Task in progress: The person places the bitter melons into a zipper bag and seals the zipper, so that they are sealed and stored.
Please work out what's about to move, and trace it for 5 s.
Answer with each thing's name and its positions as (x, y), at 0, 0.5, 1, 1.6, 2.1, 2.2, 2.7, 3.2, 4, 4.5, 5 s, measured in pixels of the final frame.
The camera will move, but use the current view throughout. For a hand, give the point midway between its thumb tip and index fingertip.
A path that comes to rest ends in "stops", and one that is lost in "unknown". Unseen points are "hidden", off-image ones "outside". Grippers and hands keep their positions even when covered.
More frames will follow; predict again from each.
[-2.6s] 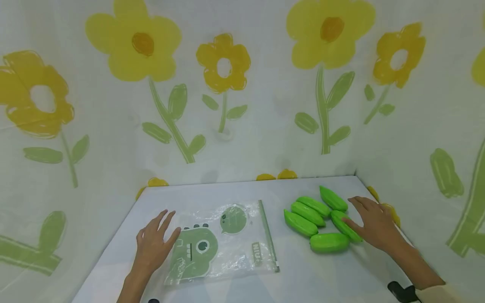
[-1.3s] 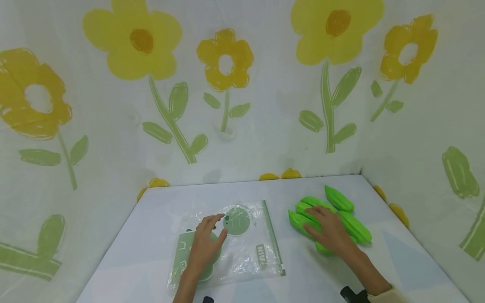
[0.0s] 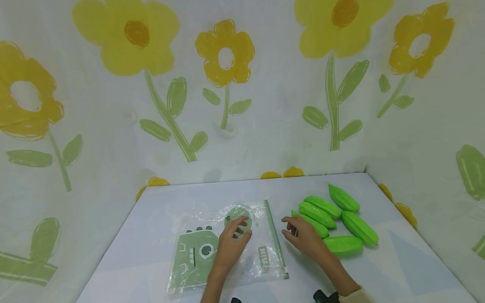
left hand: (248, 225) (253, 226) (255, 229) (262, 225) (264, 221) (265, 221) (268, 225) (263, 229) (251, 229) (247, 228) (243, 224)
right hand: (281, 229) (277, 230) (274, 229) (269, 232) stops

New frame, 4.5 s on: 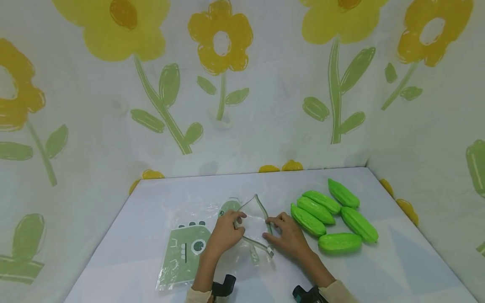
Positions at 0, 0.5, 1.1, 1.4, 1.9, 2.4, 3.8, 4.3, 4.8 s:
clear zipper bag with green dinosaur print: (217, 241) (215, 241) (214, 239) (213, 238) (211, 237) (210, 235) (201, 234) stops
left hand: (242, 224) (238, 220) (236, 222) (232, 219) (228, 214) (232, 216) (222, 211) stops
right hand: (263, 230) (263, 230) (263, 230) (263, 231) (261, 232) (260, 230) (333, 238) (336, 249) (327, 241)

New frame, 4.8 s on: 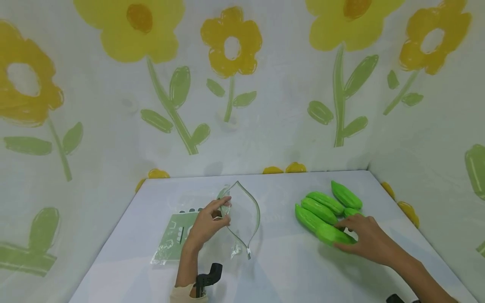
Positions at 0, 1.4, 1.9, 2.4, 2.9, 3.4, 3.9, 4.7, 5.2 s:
green bitter melon: (336, 237) (288, 204) (268, 198) (253, 200) (247, 209) (237, 215) stops
right hand: (332, 239) (289, 197) (272, 193) (259, 195) (252, 203) (261, 206) (292, 205) (312, 211) (311, 216)

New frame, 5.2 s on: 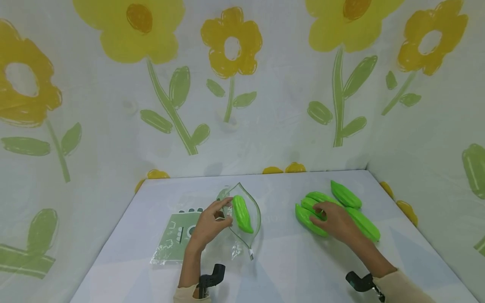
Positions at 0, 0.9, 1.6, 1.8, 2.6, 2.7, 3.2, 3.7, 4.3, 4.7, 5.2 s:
green bitter melon: (311, 221) (308, 217) (296, 212) (291, 209) (263, 208) (261, 210) (255, 212) (250, 213) (245, 219) (241, 220) (238, 220)
right hand: (311, 215) (310, 220) (296, 212) (291, 209) (265, 207) (263, 207) (256, 210) (251, 213) (246, 218) (243, 222) (239, 223)

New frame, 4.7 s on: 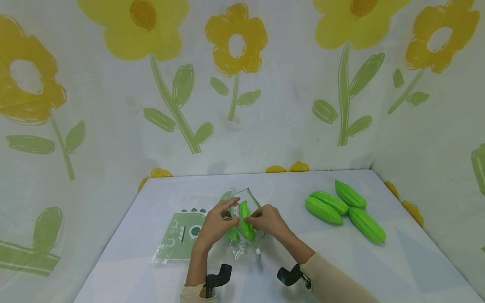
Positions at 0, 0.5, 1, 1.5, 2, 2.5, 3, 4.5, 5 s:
green bitter melon: (324, 210) (324, 210) (324, 210) (324, 210) (324, 210) (324, 210) (320, 209) (296, 213) (278, 212)
right hand: (247, 221) (243, 223) (255, 218) (277, 212) (298, 208) (314, 205) (323, 208) (296, 213) (279, 212)

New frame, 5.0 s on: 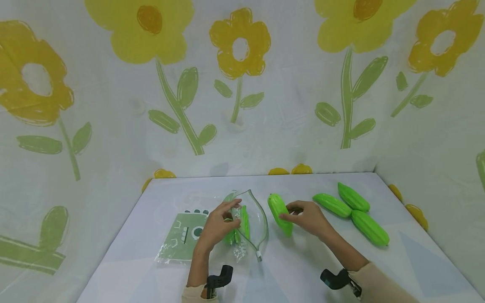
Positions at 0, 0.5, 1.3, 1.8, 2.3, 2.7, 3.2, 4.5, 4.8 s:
green bitter melon: (280, 214) (269, 213) (256, 219) (253, 223) (248, 223) stops
right hand: (282, 214) (270, 213) (256, 219) (254, 224) (248, 225) (248, 226) (264, 225) (342, 218) (357, 219)

